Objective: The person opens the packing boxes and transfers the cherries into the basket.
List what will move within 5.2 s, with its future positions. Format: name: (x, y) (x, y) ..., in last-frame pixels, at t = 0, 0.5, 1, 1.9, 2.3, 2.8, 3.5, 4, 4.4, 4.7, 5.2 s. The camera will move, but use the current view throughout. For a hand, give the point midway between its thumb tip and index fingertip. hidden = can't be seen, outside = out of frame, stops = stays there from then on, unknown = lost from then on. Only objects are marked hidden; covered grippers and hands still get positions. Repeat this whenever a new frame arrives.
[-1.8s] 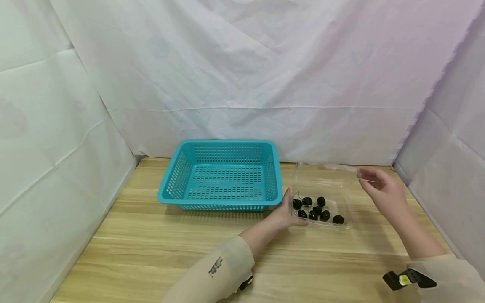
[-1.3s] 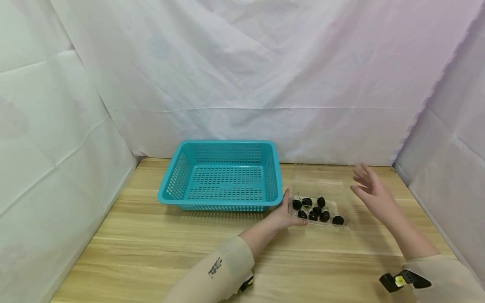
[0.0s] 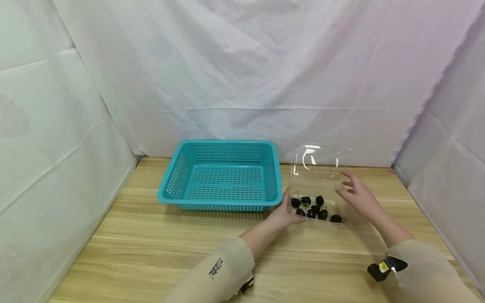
pair of dark cherries: (306, 213) (306, 208) (304, 202) (305, 203) stops
left hand: (299, 204) (300, 201) (298, 195) (295, 198) (295, 199) (296, 202) (295, 220) (296, 229) (284, 220) (264, 205) (229, 193)
right hand: (341, 179) (336, 174) (332, 169) (332, 168) (332, 171) (331, 175) (323, 182) (316, 186) (312, 190) (310, 194) (310, 198)

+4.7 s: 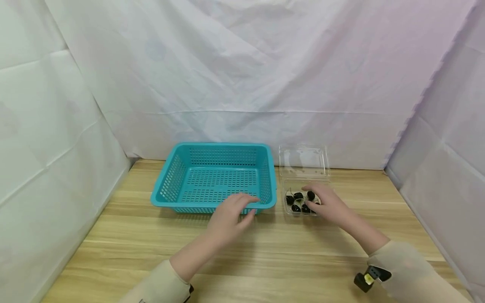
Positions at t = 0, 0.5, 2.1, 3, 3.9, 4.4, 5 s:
pair of dark cherries: (301, 209) (301, 209) (301, 209) (300, 209) (301, 201) (294, 189) (280, 184)
left hand: (259, 207) (223, 196) (159, 172) (159, 179) stops
right hand: (305, 196) (304, 200) (305, 200) (304, 205) (304, 195) (298, 183) (282, 176)

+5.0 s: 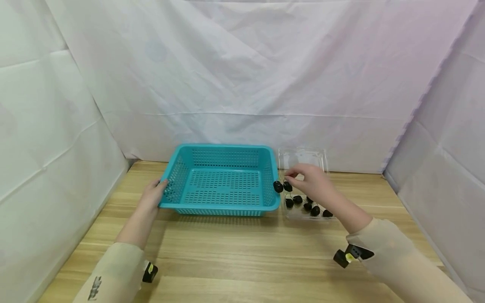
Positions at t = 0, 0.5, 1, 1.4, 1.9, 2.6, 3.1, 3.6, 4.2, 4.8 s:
pair of dark cherries: (283, 186) (271, 185) (264, 181) (261, 178) (257, 175) (250, 176) (247, 176) (251, 181) (254, 185) (254, 186)
right hand: (285, 179) (273, 177) (264, 173) (260, 171) (256, 167) (247, 167) (245, 168) (251, 172) (255, 175) (251, 173)

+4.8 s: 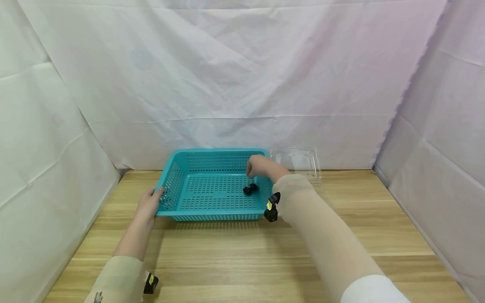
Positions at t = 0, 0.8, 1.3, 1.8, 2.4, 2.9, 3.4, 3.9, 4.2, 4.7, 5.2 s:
right hand: (247, 176) (253, 175) (266, 178) (276, 181) (284, 190) (285, 195) (284, 195) (285, 195) (285, 197) (289, 196) (290, 194)

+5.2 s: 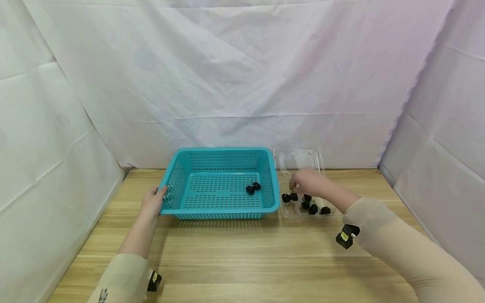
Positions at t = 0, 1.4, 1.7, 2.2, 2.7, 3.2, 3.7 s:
pair of dark cherries: (289, 198) (286, 183) (281, 180) (270, 177) (264, 177) (261, 172) (255, 170)
right hand: (293, 193) (290, 177) (285, 173) (274, 169) (266, 169) (267, 164) (256, 161)

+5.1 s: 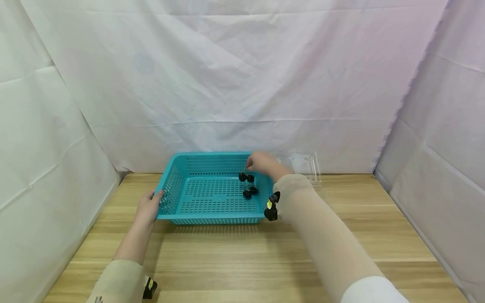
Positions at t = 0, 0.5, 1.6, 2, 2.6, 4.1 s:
right hand: (246, 169) (248, 170) (246, 167) (250, 170) (256, 175) (280, 190)

